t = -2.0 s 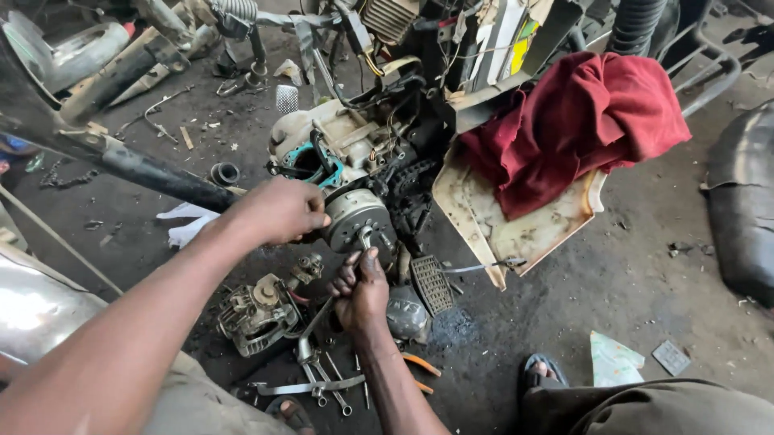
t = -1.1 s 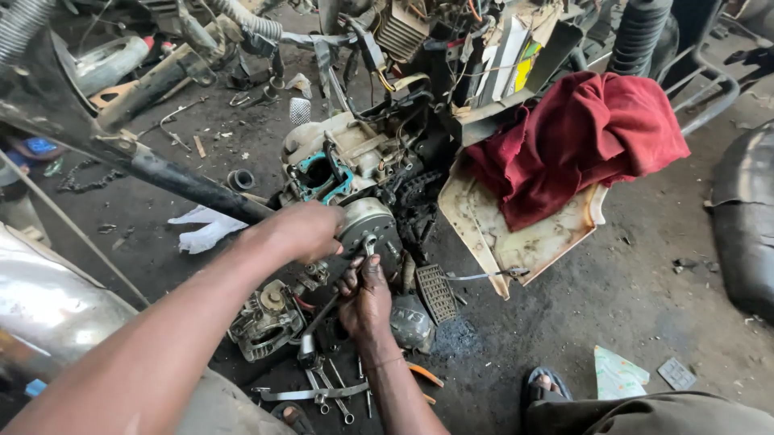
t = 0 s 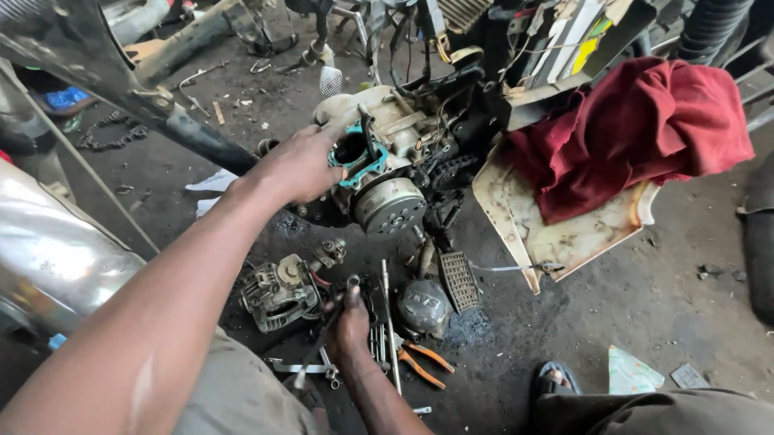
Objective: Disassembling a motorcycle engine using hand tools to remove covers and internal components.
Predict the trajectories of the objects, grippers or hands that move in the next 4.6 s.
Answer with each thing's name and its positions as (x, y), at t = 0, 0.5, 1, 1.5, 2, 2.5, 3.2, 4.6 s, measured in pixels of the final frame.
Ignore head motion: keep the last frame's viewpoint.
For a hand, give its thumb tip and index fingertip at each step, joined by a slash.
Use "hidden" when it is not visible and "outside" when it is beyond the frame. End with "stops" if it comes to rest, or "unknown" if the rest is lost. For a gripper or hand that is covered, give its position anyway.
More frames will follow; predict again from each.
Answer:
offset ring spanner: (324, 332) (302, 326) stops
long L-shaped socket wrench: (391, 332) (391, 332) (391, 332) (396, 324) (342, 337) (393, 313) (397, 348) (399, 300)
left hand: (340, 175)/(356, 111) (341, 172)/(348, 128) (366, 183)/(369, 147) (365, 205)/(373, 170) (381, 239)/(345, 243) (360, 128)/(373, 160) (368, 226)/(366, 238) (342, 318)/(348, 306)
right hand: (358, 288)/(341, 297) (385, 284)/(382, 285) (406, 353)/(404, 342) (385, 330)/(385, 351) (324, 329)/(329, 360) (371, 259)/(367, 297) (395, 290)/(386, 326) (425, 293)/(427, 296)

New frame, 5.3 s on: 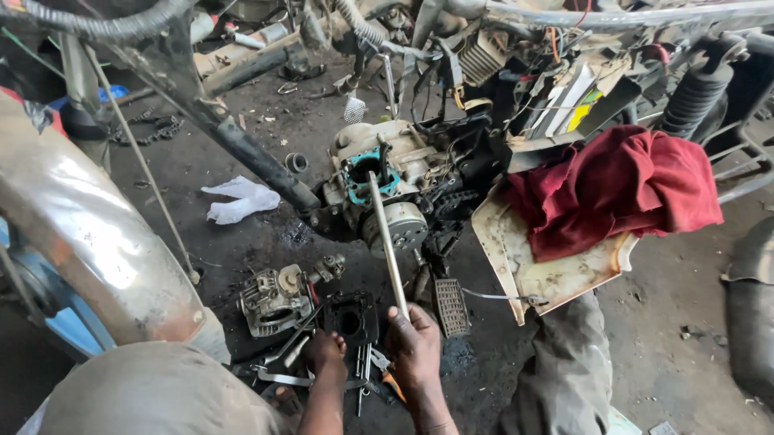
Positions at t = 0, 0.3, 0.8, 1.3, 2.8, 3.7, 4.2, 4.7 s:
long L-shaped socket wrench: (392, 266) (386, 274) (415, 262) (412, 256) stops
left hand: (318, 330)/(331, 332) (324, 228)/(332, 227) (374, 158)/(382, 142) (381, 154)/(385, 148) (394, 198)/(367, 212) (399, 194)/(377, 206) (408, 192)/(372, 208) (388, 193)/(367, 208)
right hand: (390, 309)/(398, 329) (380, 311)/(399, 333) (400, 295)/(405, 320) (399, 289)/(409, 314) (394, 285)/(408, 311) stops

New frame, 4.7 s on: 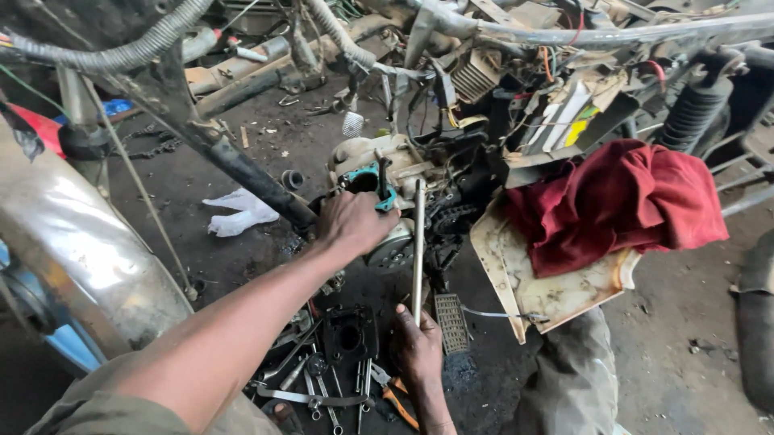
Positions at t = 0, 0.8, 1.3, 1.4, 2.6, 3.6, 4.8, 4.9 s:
long L-shaped socket wrench: (418, 271) (416, 277) (411, 274) (395, 271) (383, 204) (393, 228) stops
left hand: (392, 213)/(371, 228) (393, 209)/(379, 212) (395, 222)/(382, 199) (370, 227)/(378, 202) (371, 204)/(365, 203) (359, 207)/(365, 216) (369, 206)/(369, 212) (374, 209)/(370, 213)
right hand: (400, 308)/(410, 327) (394, 310)/(408, 334) (391, 309)/(407, 335) (380, 312)/(392, 333) (382, 221)/(378, 203) (366, 230)/(365, 229) (369, 229)/(368, 233) (368, 227)/(370, 234)

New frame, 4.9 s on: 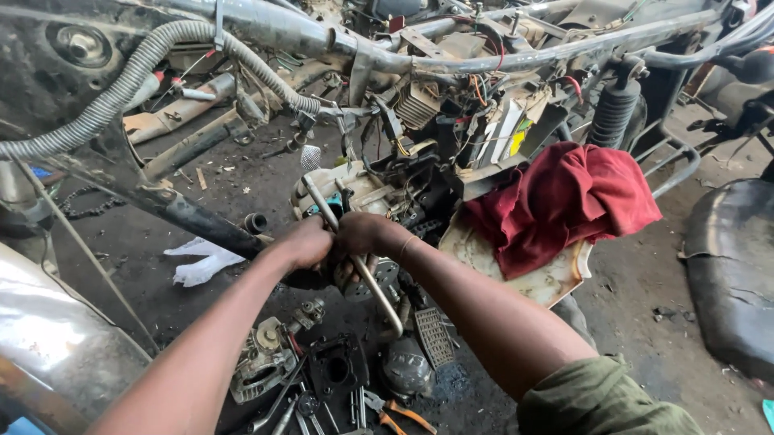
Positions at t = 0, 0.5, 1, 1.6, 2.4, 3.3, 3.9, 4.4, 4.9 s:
long L-shaped socket wrench: (356, 256) (358, 253) (359, 249) (365, 248) (374, 251) (360, 264) (364, 260) (352, 260) (365, 263)
left hand: (338, 241)/(335, 243) (333, 244)/(337, 244) (331, 247)/(342, 248) (334, 248)/(340, 249) (342, 255)/(342, 260) (346, 268)/(344, 241) (337, 271)/(346, 244) (323, 258)/(330, 237) (343, 257)/(326, 265)
right hand: (333, 260)/(337, 266) (340, 253)/(343, 261) (345, 246)/(357, 260) (344, 264)/(353, 270) (352, 254)/(360, 260) (342, 257)/(341, 268) (340, 256)/(348, 263) (323, 276)/(331, 272) (340, 268)/(349, 280)

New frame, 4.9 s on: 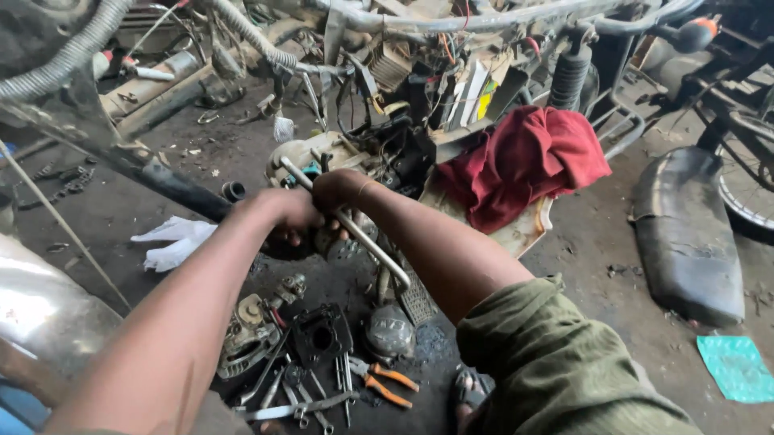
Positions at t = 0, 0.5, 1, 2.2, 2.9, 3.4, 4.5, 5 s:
long L-shaped socket wrench: (347, 224) (352, 218) (348, 209) (357, 202) (346, 203) (355, 204) (354, 203) (359, 213)
left hand: (325, 223)/(309, 232) (334, 226)/(326, 228) (335, 213)/(327, 214) (324, 225)/(314, 239) (354, 222)/(341, 215) (343, 229)/(333, 217) (352, 233)/(325, 225) (333, 230)/(328, 245)
right hand: (324, 228)/(333, 240) (312, 217)/(317, 228) (333, 204)/(344, 208) (341, 216)/(347, 223) (333, 218)/(337, 226) (328, 219)/(330, 225) (336, 217)/(344, 226) (330, 229)/(331, 235)

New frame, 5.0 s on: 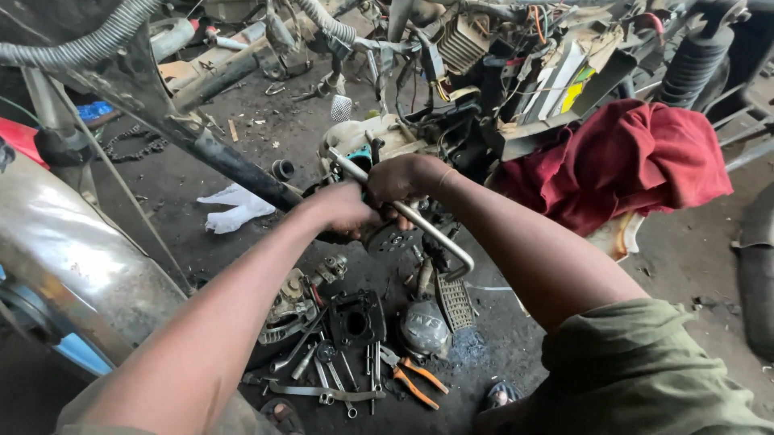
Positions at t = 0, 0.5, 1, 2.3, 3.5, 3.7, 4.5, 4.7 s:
long L-shaped socket wrench: (405, 210) (404, 190) (418, 168) (344, 410) stops
left hand: (376, 221)/(370, 235) (365, 211)/(354, 210) (365, 191)/(367, 192) (345, 150)/(348, 157) (347, 156)/(349, 157) (352, 160)/(356, 164) stops
right hand: (374, 218)/(374, 224) (380, 197)/(386, 204) (376, 170)/(388, 179) (369, 205)/(371, 204) (371, 209)/(366, 204) (367, 211)/(357, 211) (356, 223)/(358, 196) (347, 221)/(355, 199)

